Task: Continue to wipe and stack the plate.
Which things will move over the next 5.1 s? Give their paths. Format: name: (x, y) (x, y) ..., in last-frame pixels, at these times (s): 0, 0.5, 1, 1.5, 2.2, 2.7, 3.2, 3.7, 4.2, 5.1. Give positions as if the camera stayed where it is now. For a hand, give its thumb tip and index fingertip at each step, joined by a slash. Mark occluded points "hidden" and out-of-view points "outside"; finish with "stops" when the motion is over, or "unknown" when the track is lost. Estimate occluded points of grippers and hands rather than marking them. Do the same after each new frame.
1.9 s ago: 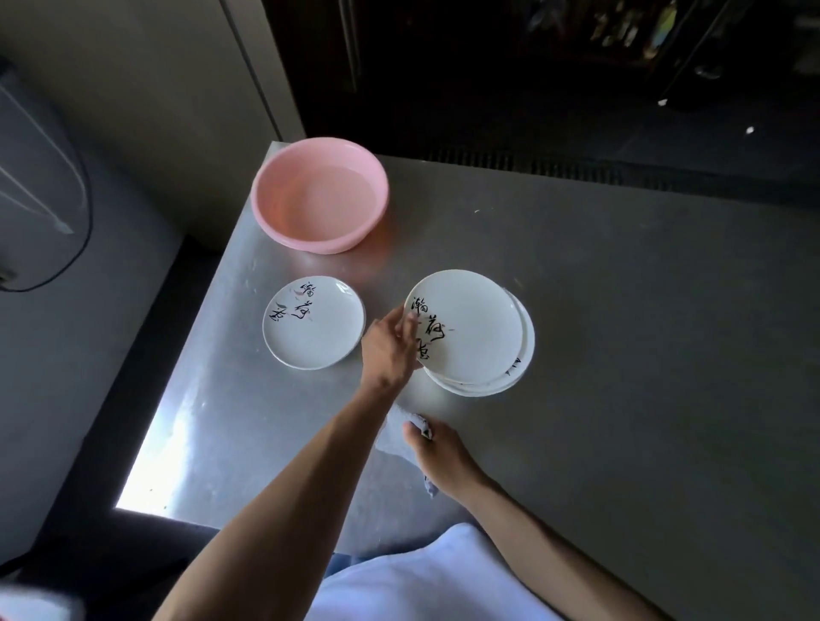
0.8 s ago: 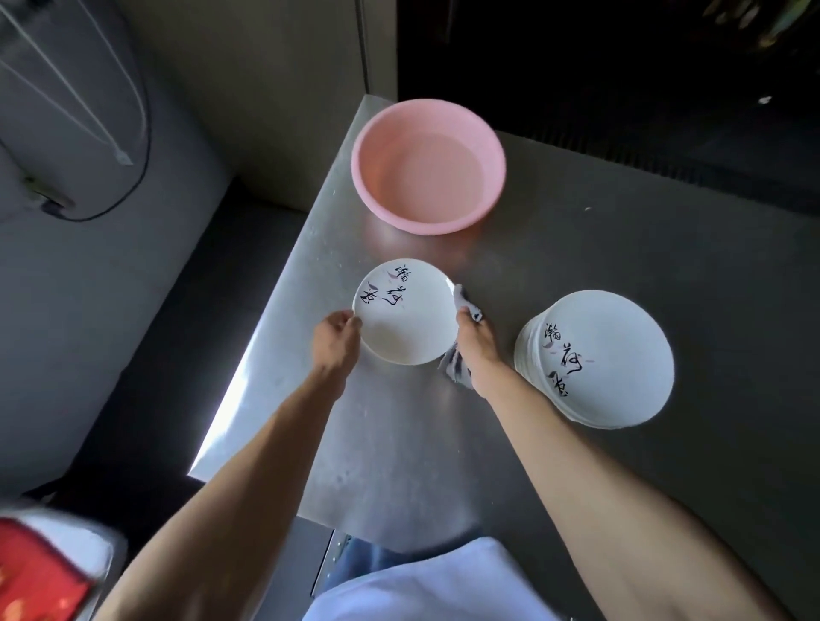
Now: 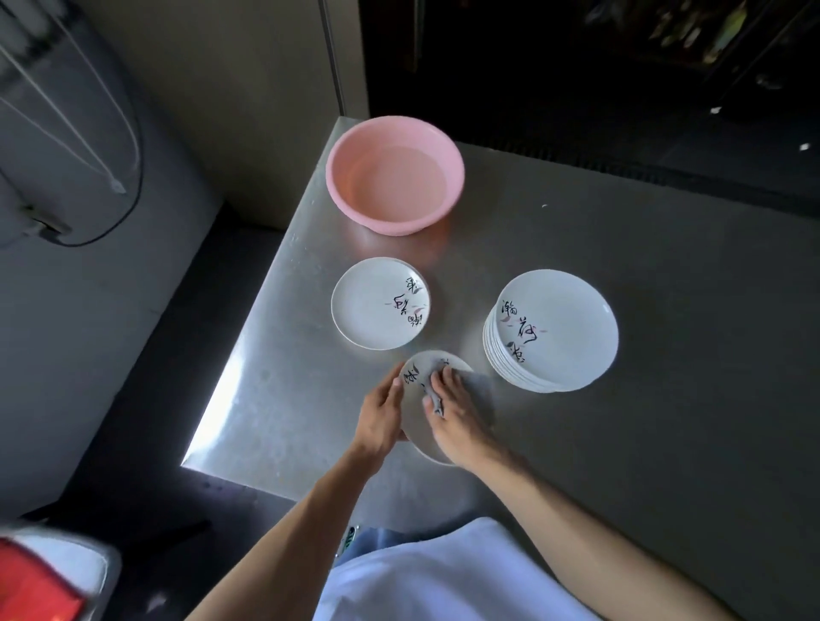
white plate with calligraphy: (442, 407) (460, 435) (466, 452) (449, 436) (449, 440) (461, 451) (459, 439) (456, 438) (451, 443) (444, 430)
gray wiping cloth: (459, 393) (498, 426) (503, 426) (458, 427) (486, 421) (454, 425) (423, 419) (460, 411) (477, 414) (473, 408)
left hand: (399, 374)/(418, 361) (418, 409)/(435, 397) (424, 427)/(441, 414) (403, 433)/(405, 432) (415, 458)/(424, 415) (429, 457)/(437, 428) (427, 439)/(419, 438) (421, 455)/(437, 426) (420, 458)/(430, 421) (420, 449)/(420, 410)
right hand: (427, 394)/(433, 379) (467, 442)/(467, 409) (466, 429)/(471, 402) (437, 433)/(429, 408) (457, 416)/(468, 398) (436, 437)/(433, 407) (418, 434)/(409, 406) (439, 423)/(443, 402) (450, 418)/(461, 402) (450, 409)/(457, 397)

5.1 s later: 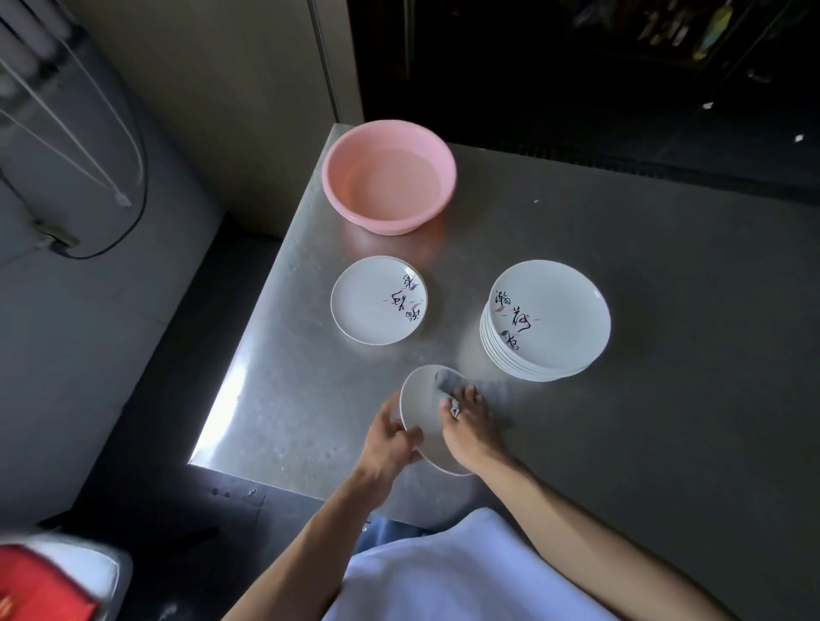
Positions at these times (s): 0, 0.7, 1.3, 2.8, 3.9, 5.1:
white plate with calligraphy: (443, 420) (436, 413) (446, 390) (424, 418) (424, 429) (430, 423)
gray wiping cloth: (471, 398) (433, 402) (435, 395) (438, 407) (420, 389) (436, 383)
left hand: (420, 438)/(419, 401) (401, 419)/(394, 418) (413, 369)/(434, 373) (384, 399)/(401, 401) (403, 411)/(414, 401) (407, 414)/(421, 406)
right hand: (449, 400)/(455, 389) (423, 406)/(427, 397) (440, 414)/(425, 372) (424, 441)/(413, 409) (406, 398)/(403, 372) (421, 395)/(428, 365)

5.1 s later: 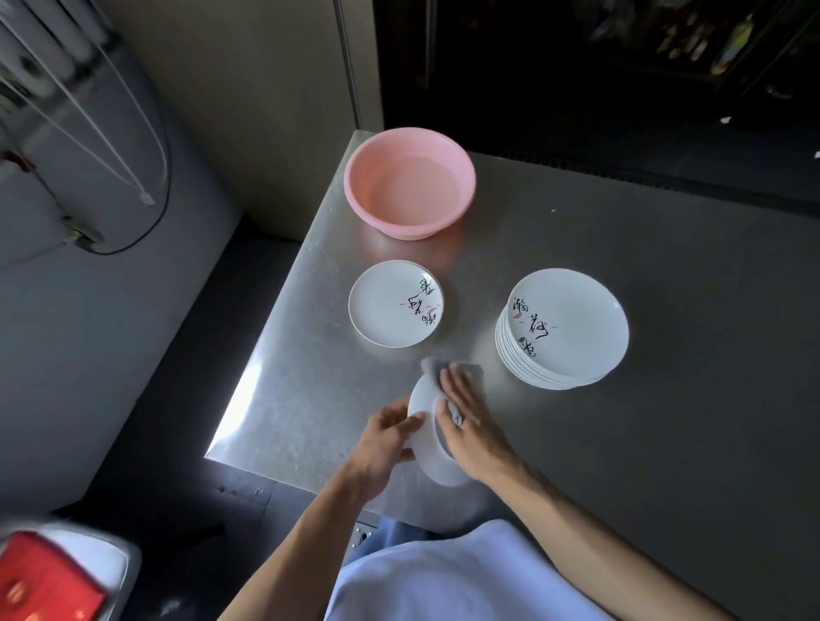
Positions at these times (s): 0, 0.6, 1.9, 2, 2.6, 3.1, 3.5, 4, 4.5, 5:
white plate with calligraphy: (446, 426) (455, 425) (442, 417) (432, 410) (437, 422) (434, 427) (433, 412) (428, 420) (442, 411) (442, 413)
gray wiping cloth: (452, 387) (429, 389) (473, 385) (459, 386) (433, 382) (465, 390) (467, 386) (440, 418) (493, 381) (431, 396)
left hand: (423, 416)/(437, 409) (425, 419)/(437, 412) (421, 416)/(430, 411) (410, 417)/(411, 410) (425, 430)/(433, 417) (409, 413)/(416, 419) (414, 427)/(411, 419) (405, 409)/(416, 407) (388, 399)/(408, 398) (387, 396)/(414, 404)
right hand: (437, 399)/(444, 369) (436, 399)/(434, 375) (458, 381)/(462, 363) (441, 384)/(439, 364) (433, 396)/(426, 373) (452, 383)/(446, 359) (455, 386)/(456, 363) (431, 444)/(439, 407) (478, 378)/(475, 377) (408, 424)/(397, 393)

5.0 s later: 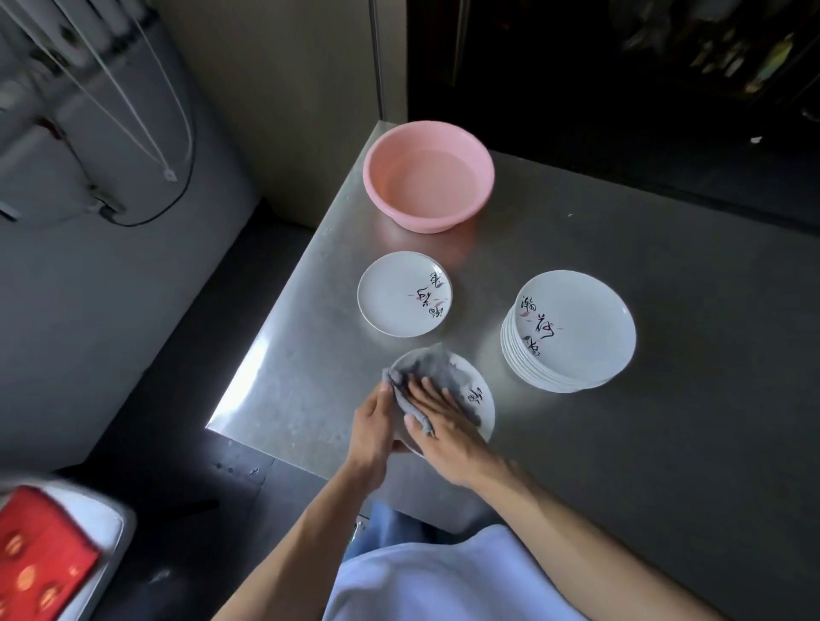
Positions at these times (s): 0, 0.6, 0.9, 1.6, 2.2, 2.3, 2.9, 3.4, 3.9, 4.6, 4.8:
white plate with calligraphy: (441, 403) (486, 309) (558, 316) (576, 325) stops
white plate with calligraphy: (405, 294) (405, 294) (405, 294) (405, 294) (405, 294) (405, 293) (408, 312) (464, 412) (470, 421) (476, 423) (471, 431)
gray wiping cloth: (432, 385) (474, 412) (483, 412) (494, 413) (471, 293) (461, 290) (466, 314) (457, 390) (484, 395) (442, 384) (475, 392)
left hand: (388, 382)/(414, 392) (430, 294)/(447, 293) (509, 287)/(523, 288) (527, 298)/(512, 290) (367, 302)/(363, 295) (365, 299)/(372, 301) (368, 291)/(368, 297) (418, 387)/(434, 373) (424, 400)/(438, 381) (439, 413)/(447, 394) (434, 423)/(446, 395)
right hand: (407, 411)/(398, 381) (481, 403)/(477, 414) (486, 412)/(491, 412) (502, 388)/(490, 399) (472, 293)/(471, 290) (455, 286)/(455, 280) (469, 289)/(471, 282) (436, 399)/(438, 374) (455, 397)/(466, 382) (439, 395)/(426, 375) (446, 402)/(455, 382)

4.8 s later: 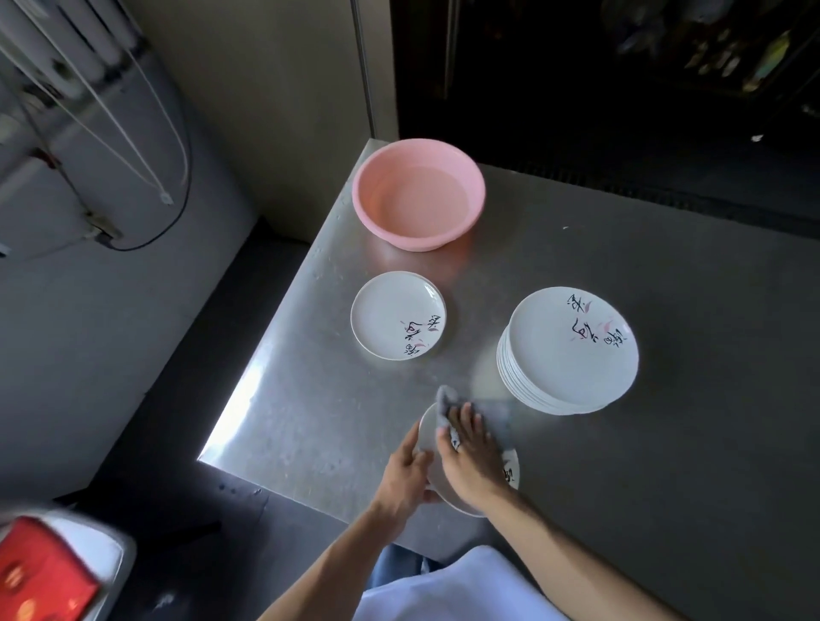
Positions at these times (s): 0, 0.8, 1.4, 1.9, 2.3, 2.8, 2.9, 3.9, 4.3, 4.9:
white plate with calligraphy: (468, 458) (455, 455) (449, 441) (442, 446) (440, 445) (430, 432) (429, 436) (429, 446) (425, 436) (445, 434)
gray wiping cloth: (471, 416) (456, 417) (415, 424) (462, 415) (457, 412) (438, 410) (411, 415) (462, 420) (444, 418) (428, 433)
left hand: (428, 452)/(440, 421) (419, 465)/(425, 429) (412, 460)/(401, 453) (411, 469)/(424, 425) (404, 460)/(402, 436) (397, 444)/(394, 442) (402, 441)/(390, 447) (399, 456)/(399, 428) (394, 454)/(395, 443) (393, 399)/(429, 412)
right hand: (441, 428)/(451, 405) (431, 432)/(441, 408) (412, 431)/(411, 408) (437, 418)/(453, 402) (432, 427)/(444, 402) (418, 425)/(421, 400) (408, 433)/(406, 406) (433, 433)/(449, 411) (422, 431)/(437, 411) (408, 456)/(419, 405)

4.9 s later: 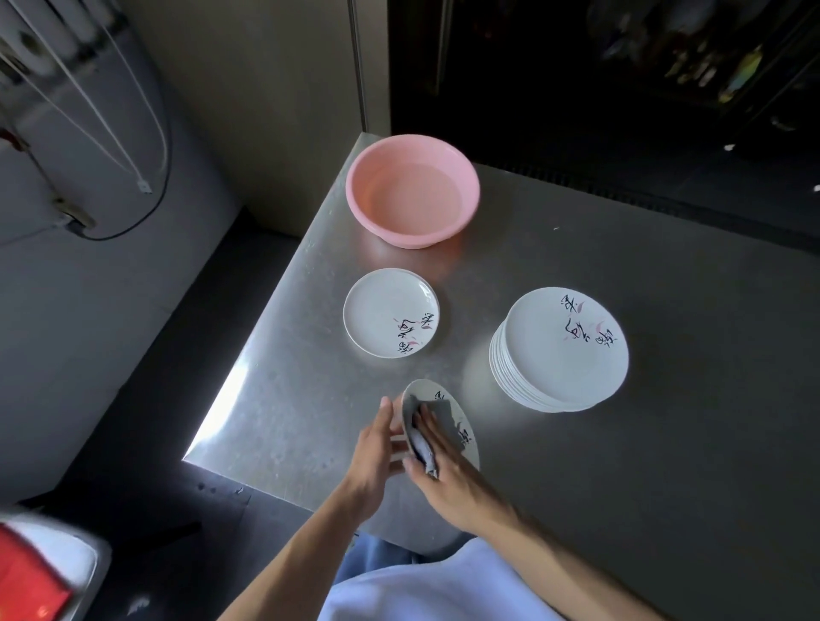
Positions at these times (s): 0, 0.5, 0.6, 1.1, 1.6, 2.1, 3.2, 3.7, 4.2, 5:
white plate with calligraphy: (441, 433) (436, 429) (431, 438) (431, 429) (433, 434) (431, 426) (422, 443) (421, 445) (424, 447) (424, 439)
gray wiping cloth: (424, 431) (479, 386) (480, 383) (435, 427) (442, 397) (461, 390) (452, 398) (423, 396) (403, 410) (435, 404)
left hand: (389, 398)/(425, 410) (386, 409)/(401, 418) (379, 421)/(384, 431) (387, 416)/(392, 421) (403, 417)/(415, 418) (402, 433)/(407, 425) (406, 437)/(416, 420) (406, 435)/(412, 412) (407, 443)/(410, 427) (409, 439)/(414, 427)
right hand: (404, 454)/(415, 404) (465, 392)/(461, 388) (490, 382)/(478, 389) (419, 458)/(413, 434) (426, 408)/(431, 382) (452, 389)/(448, 366) (428, 399)/(436, 379) (414, 402)/(414, 377) (395, 441)/(388, 408) (422, 422)/(427, 391)

